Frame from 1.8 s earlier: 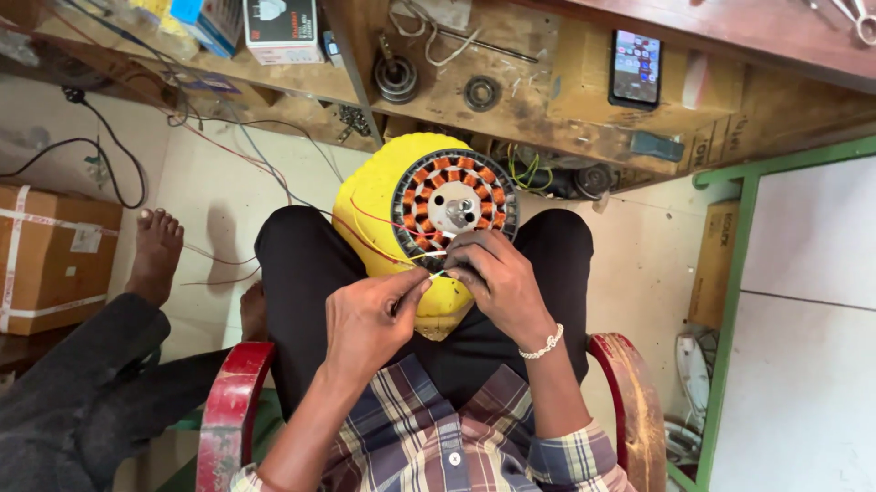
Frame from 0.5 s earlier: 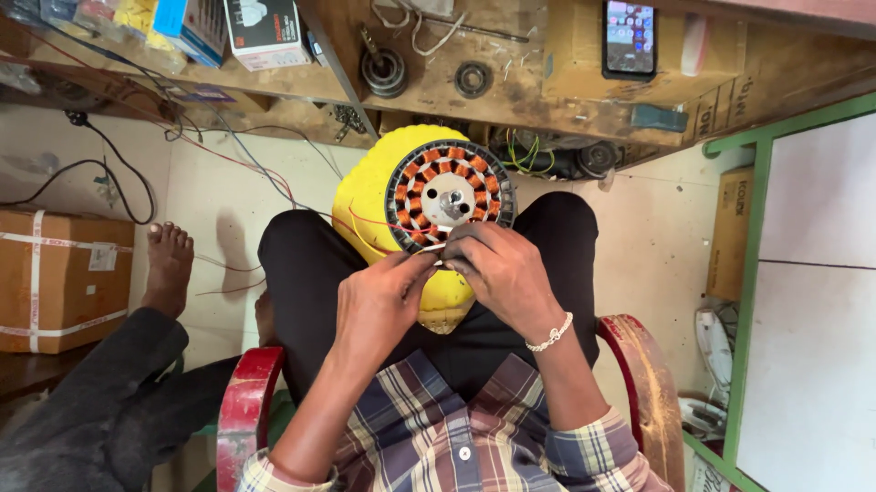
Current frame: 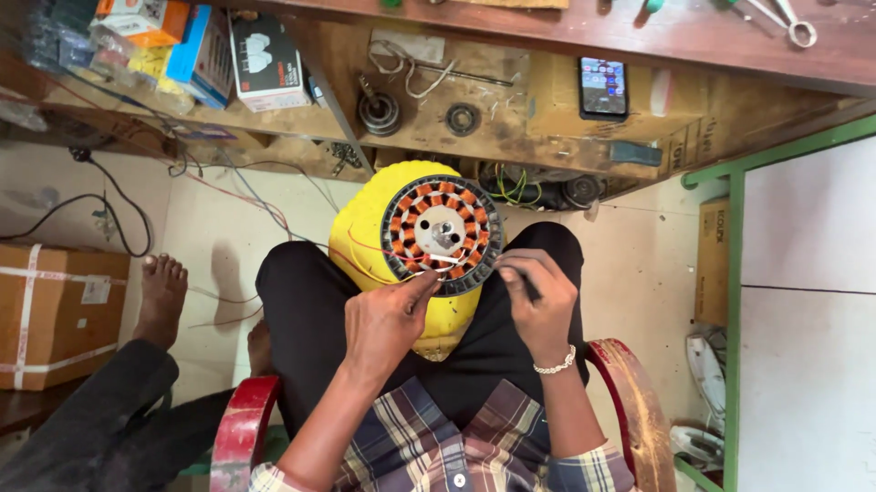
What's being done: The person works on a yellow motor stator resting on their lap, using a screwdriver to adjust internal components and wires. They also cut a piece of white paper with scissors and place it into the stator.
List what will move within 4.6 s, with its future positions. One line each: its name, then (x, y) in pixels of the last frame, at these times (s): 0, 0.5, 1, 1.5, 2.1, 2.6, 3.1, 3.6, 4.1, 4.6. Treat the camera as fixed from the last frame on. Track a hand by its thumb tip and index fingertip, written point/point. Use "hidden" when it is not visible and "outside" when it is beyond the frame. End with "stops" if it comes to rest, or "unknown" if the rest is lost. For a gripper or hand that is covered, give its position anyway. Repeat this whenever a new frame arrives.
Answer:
copper-wound motor stator with shaft and lead wires: (439, 230) (439, 231) (441, 233) (414, 238) (430, 235) (441, 231) (436, 231) stops
left hand: (435, 287)/(436, 272) (440, 270)/(432, 260) (440, 272)/(428, 238) (406, 284)/(403, 265) (413, 273)/(407, 257) (412, 289)/(408, 262) (415, 289)/(418, 266) (405, 296)/(405, 275) (408, 285)/(407, 271) (422, 279)/(417, 271)
right hand: (501, 264)/(504, 264) (524, 253)/(517, 259) (504, 249)/(488, 243) (474, 224)/(475, 213) (506, 244)/(494, 234) (508, 244)/(495, 241) (506, 242)/(493, 242) (512, 239)/(498, 240) stops

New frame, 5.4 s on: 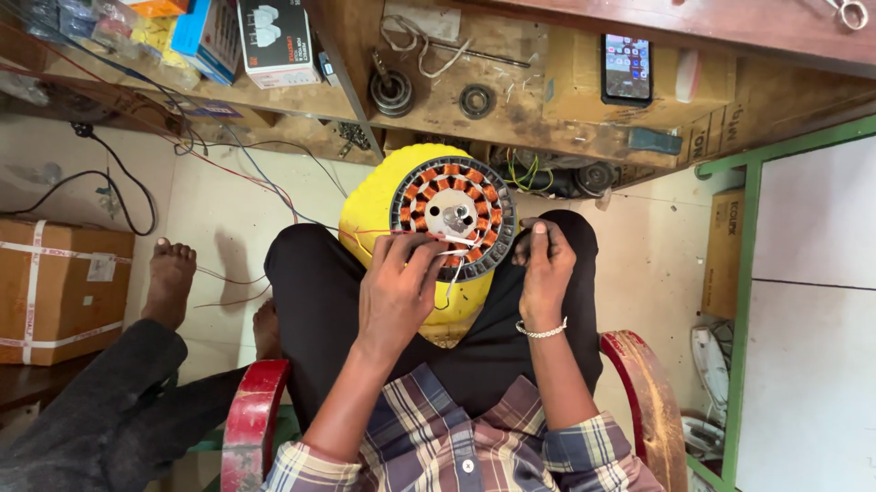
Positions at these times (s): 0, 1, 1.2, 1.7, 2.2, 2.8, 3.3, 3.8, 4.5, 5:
copper-wound motor stator with shaft and lead wires: (452, 215) (460, 221) (464, 247) (447, 209) (438, 209) (454, 206) (467, 199) stops
left hand: (441, 258)/(441, 244) (466, 209)/(460, 185) (453, 179)/(450, 197) (397, 134)/(393, 145) (436, 223)/(420, 174) (450, 210)/(434, 175) (469, 207)/(459, 170) (469, 206)/(460, 174) (468, 211)/(460, 172) (464, 212)/(458, 173)

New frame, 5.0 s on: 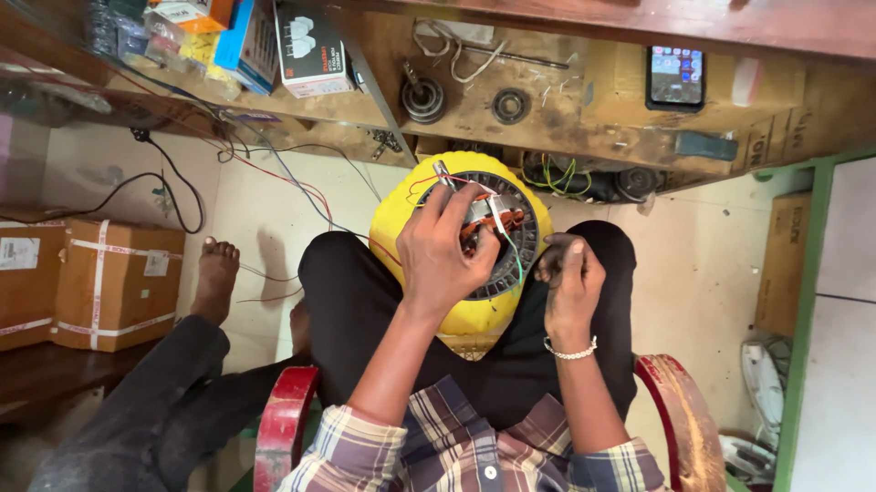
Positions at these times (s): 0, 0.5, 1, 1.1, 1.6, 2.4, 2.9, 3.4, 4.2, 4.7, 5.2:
copper-wound motor stator with shaft and lead wires: (487, 220) (494, 252) (485, 256) (486, 257) (488, 265) (490, 245) (475, 240) (469, 239) (461, 243) (471, 245) (472, 244)
green-handled screwdriver: outside outside outside outside outside outside outside outside outside outside (512, 304)
left hand: (484, 228)/(478, 188) (500, 273)/(494, 229) (493, 305)/(514, 277) (497, 309)/(519, 281) (492, 244)/(468, 217) (488, 245)/(479, 215) (483, 324)/(469, 311) (453, 312)/(456, 287) (471, 304)/(465, 288) (479, 308)/(471, 299) (485, 306)/(475, 299)
right hand: (578, 240)/(547, 243) (567, 241)/(545, 244) (545, 246)/(531, 247) (539, 250)/(526, 246) (532, 256)/(522, 244) (509, 284)/(503, 268) (570, 269)/(561, 264) (554, 282)/(548, 276) (796, 163)/(794, 154) outside (551, 281)/(560, 259)

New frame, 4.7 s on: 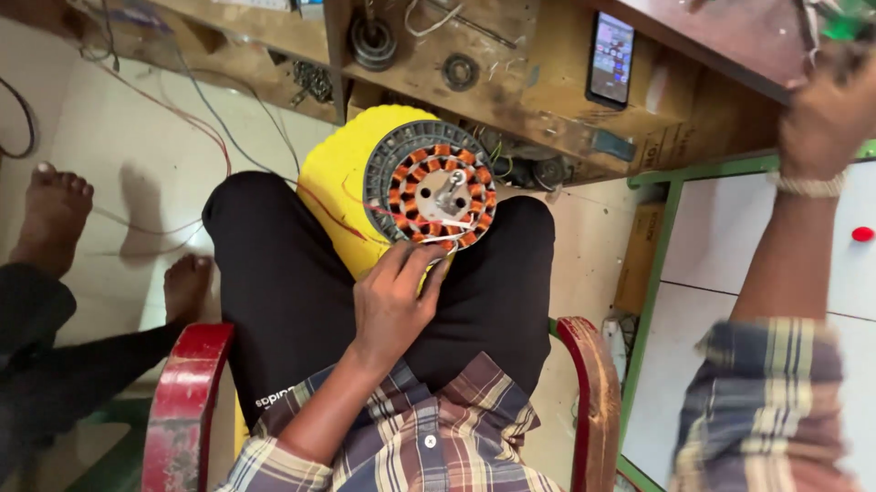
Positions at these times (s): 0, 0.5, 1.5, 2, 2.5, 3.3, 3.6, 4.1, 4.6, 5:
copper-wound motor stator with shaft and lead wires: (442, 197) (444, 196) (443, 196) (443, 195) (450, 197) (461, 201) stops
green-handled screwdriver: (843, 27) (548, 243) (502, 223) (498, 229) (511, 235) (509, 308) (498, 309) (494, 303) (497, 289) (511, 319)
left hand: (443, 262)/(438, 253) (449, 261)/(441, 252) (446, 262)/(440, 247) (445, 250)/(445, 231) (455, 246)/(453, 233) (461, 247)/(463, 235) (460, 247)/(463, 234) (467, 255)/(466, 234) (460, 253)/(466, 235) (460, 253)/(467, 235)
right hand: (832, 55)/(831, 38) (510, 242)/(523, 221) (481, 236)/(490, 216) (477, 244)/(478, 225) (479, 245)/(491, 225) (475, 283)/(497, 284) (466, 277)/(489, 280) (466, 272)/(486, 276) (472, 271)/(492, 263) (479, 275)/(504, 278)

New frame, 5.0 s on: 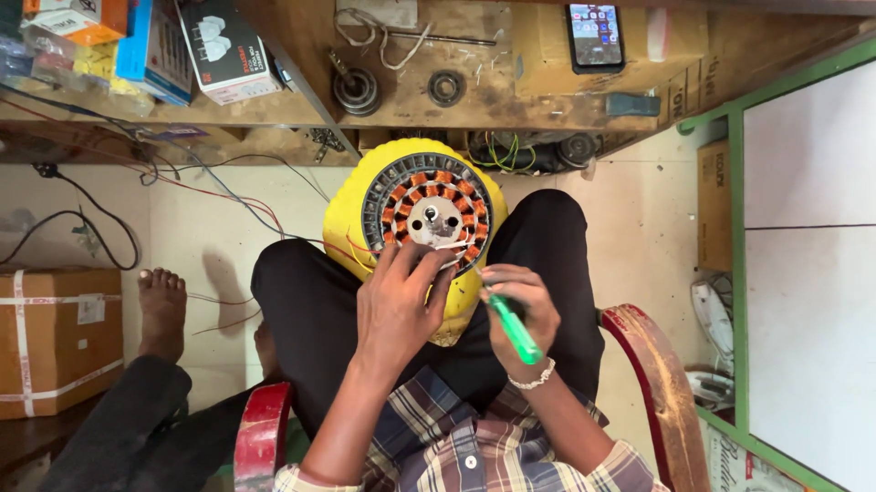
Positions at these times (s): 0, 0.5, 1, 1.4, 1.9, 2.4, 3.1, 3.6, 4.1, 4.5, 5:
copper-wound motor stator with shaft and lead wires: (435, 221) (436, 215) (444, 223) (420, 203) (421, 202) (418, 199) (417, 199) (420, 200) (417, 206) (419, 208) (453, 241)
green-handled screwdriver: (512, 327) (550, 290) (579, 288) (553, 256) (500, 240) (486, 246) (476, 250) (493, 249) (512, 234) (521, 235) (563, 239)
left hand: (448, 271)/(449, 253) (445, 267)/(449, 243) (419, 174)/(422, 162) (359, 126)/(342, 123) (424, 199)/(408, 155) (418, 197)/(403, 165) (415, 203)/(396, 172) (420, 202)/(402, 170) (389, 182)/(403, 165) (394, 163)/(406, 159) (456, 233)/(449, 210)
right hand: (479, 286)/(500, 285) (507, 276)/(526, 269) (537, 279)/(554, 271) (509, 247)/(524, 236) (456, 216)/(473, 213) (443, 215)/(461, 215) (438, 216)/(456, 215) (451, 219)/(468, 219) (469, 211)/(480, 202) (480, 212)/(489, 203) (535, 220)/(533, 218)

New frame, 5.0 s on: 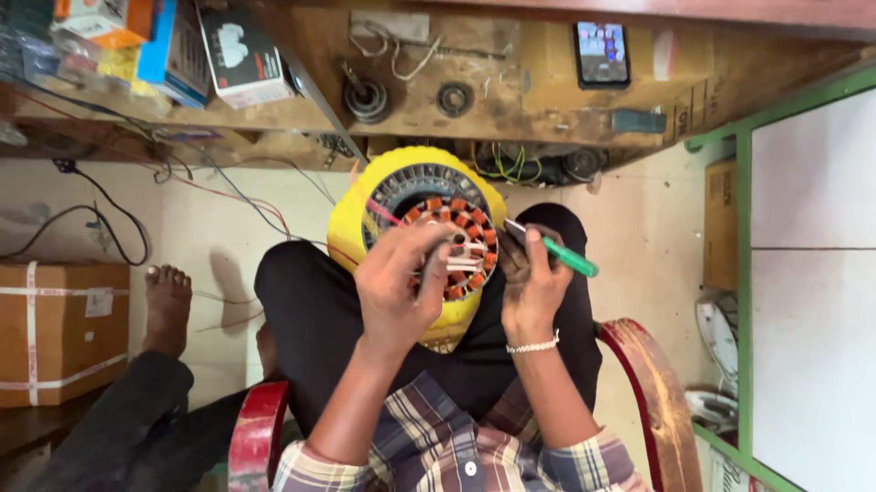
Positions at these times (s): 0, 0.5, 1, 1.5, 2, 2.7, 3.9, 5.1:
copper-wound motor stator with shaft and lead wires: (449, 247) (436, 228) (432, 222) stops
left hand: (453, 240)/(447, 218) (443, 237)/(440, 216) (408, 279)/(403, 257) (417, 271)/(416, 254) (449, 276)/(446, 260) (438, 264)/(440, 248) (414, 272)/(410, 266) (445, 268)/(440, 257)
right hand: (533, 232)/(531, 229) (531, 235)/(523, 233) (523, 243)/(519, 240) stops

